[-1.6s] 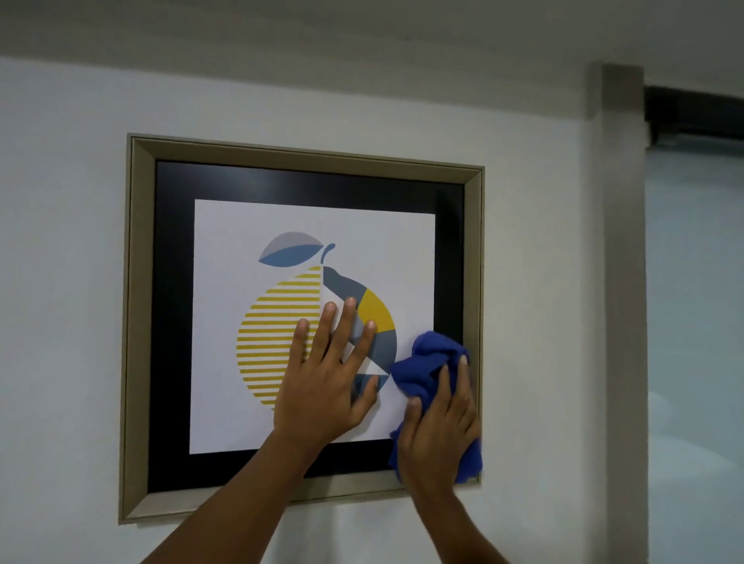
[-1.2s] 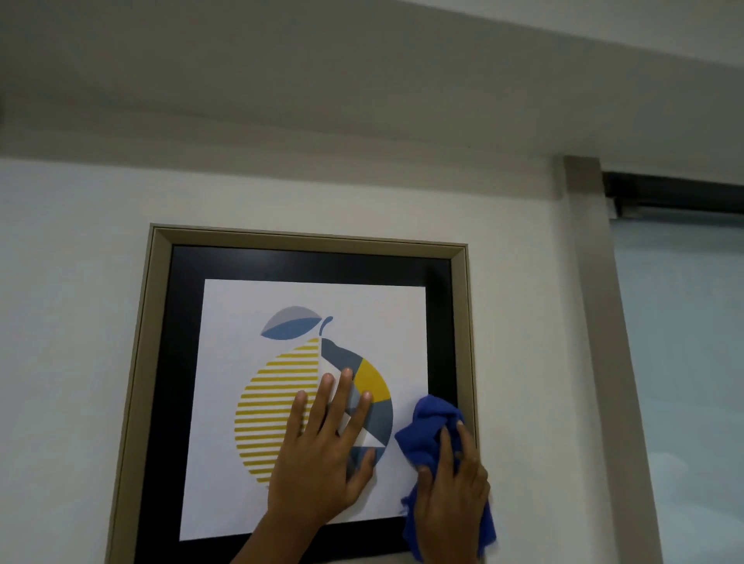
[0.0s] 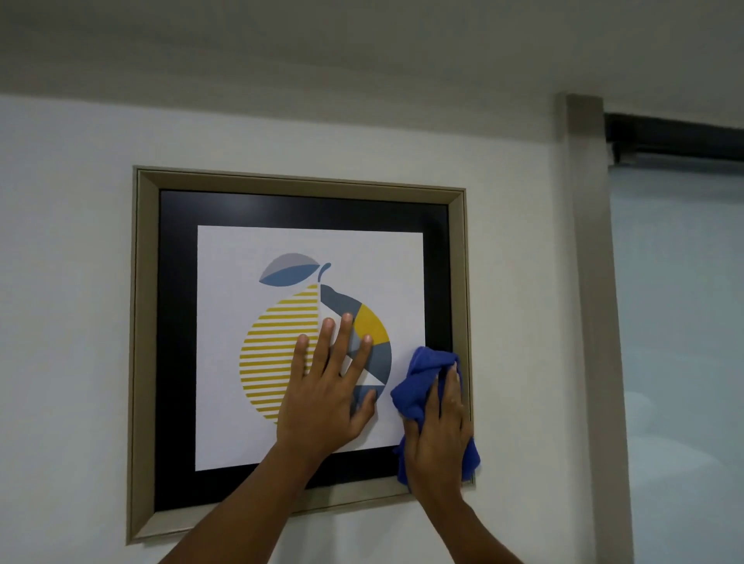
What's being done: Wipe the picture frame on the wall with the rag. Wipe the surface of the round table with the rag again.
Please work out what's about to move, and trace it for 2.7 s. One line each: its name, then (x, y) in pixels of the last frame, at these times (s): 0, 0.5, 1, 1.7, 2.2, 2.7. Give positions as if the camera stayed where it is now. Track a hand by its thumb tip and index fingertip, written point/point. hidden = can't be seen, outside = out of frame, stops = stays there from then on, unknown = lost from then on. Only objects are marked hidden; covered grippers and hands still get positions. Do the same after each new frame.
blue rag: (434, 409) (446, 435) (445, 253) (540, 551) outside outside
left hand: (374, 388)/(360, 333) (372, 395)/(361, 337) (372, 400)/(366, 338) outside/(521, 504) outside outside
right hand: (413, 404)/(447, 371) (445, 437)/(448, 410) (434, 262)/(451, 223) outside/(558, 521) outside outside

